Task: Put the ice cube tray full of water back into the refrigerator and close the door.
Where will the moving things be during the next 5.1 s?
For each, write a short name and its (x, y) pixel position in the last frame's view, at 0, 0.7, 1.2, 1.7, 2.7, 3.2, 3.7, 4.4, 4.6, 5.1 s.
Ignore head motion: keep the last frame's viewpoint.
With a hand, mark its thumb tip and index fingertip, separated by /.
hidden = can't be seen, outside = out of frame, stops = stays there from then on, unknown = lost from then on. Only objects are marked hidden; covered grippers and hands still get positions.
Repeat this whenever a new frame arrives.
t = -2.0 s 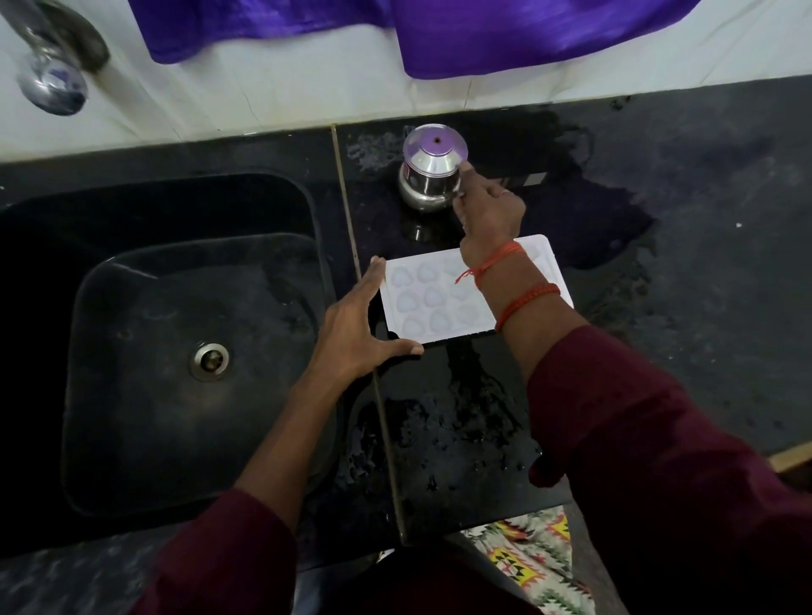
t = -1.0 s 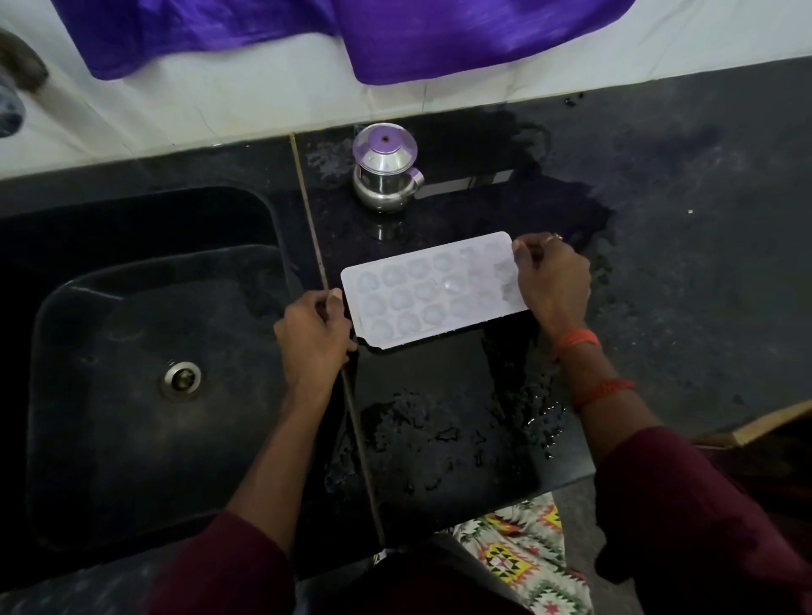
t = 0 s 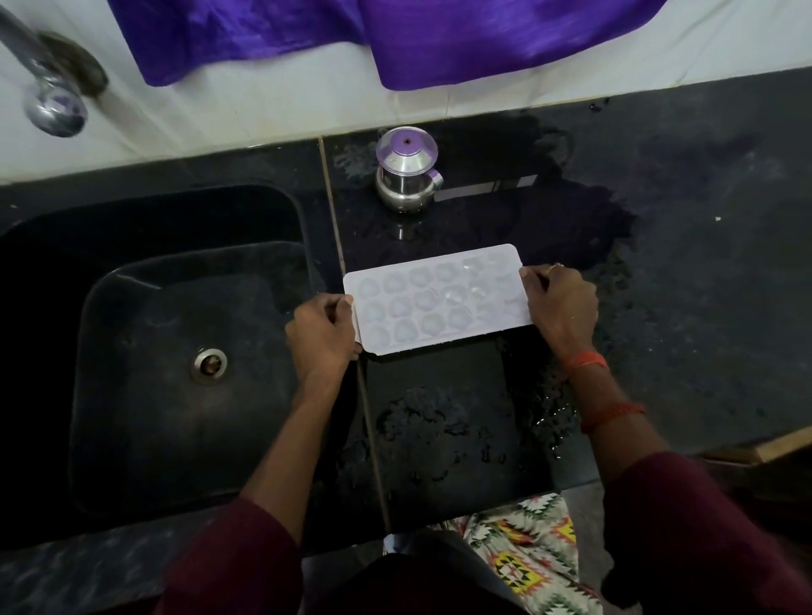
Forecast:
white ice cube tray: (439, 299) (316, 338) (133, 457) outside outside outside outside hidden hidden hidden
left hand: (341, 297)/(349, 303) (205, 354)/(216, 358) outside/(18, 512) outside outside outside unknown
right hand: (528, 266)/(528, 271) (418, 281)/(423, 281) (246, 355)/(260, 349) (94, 466)/(114, 449) outside outside outside unknown

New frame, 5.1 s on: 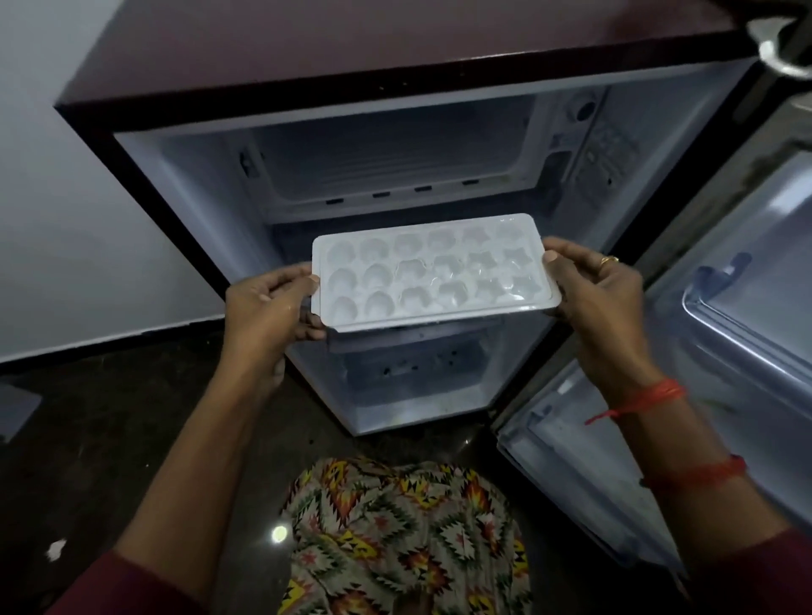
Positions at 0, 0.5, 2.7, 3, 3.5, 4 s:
white ice cube tray: (433, 273) (415, 191) (394, 135) stops
left hand: (313, 279)/(317, 271) (315, 210)/(322, 200) (314, 157)/(298, 139) (381, 195)/(378, 171) (753, 277)/(730, 237) unknown
right hand: (546, 255)/(541, 246) (516, 183)/(507, 166) (483, 158)/(462, 119) (504, 226)/(492, 192) (720, 447)/(727, 423) outside

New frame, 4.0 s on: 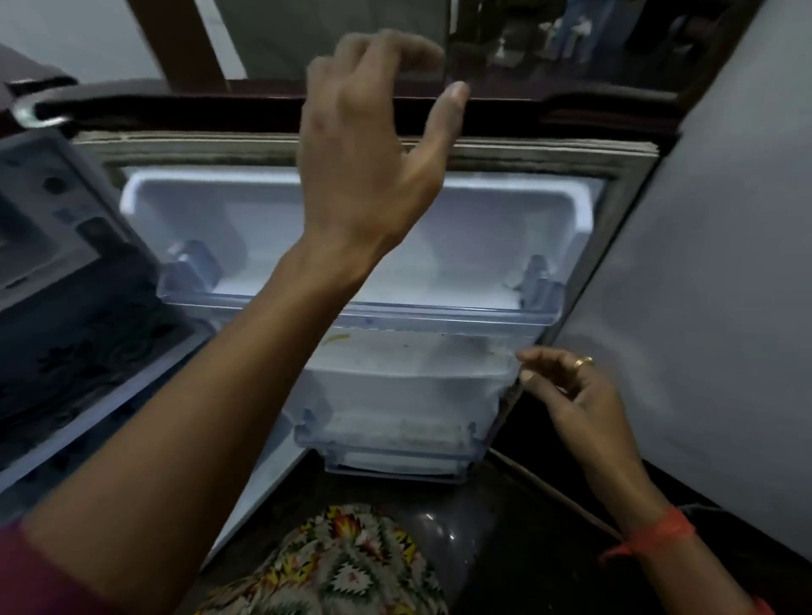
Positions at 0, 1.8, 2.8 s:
maroon refrigerator door: (381, 304) outside outside
right hand: (520, 376)/(517, 358) outside outside

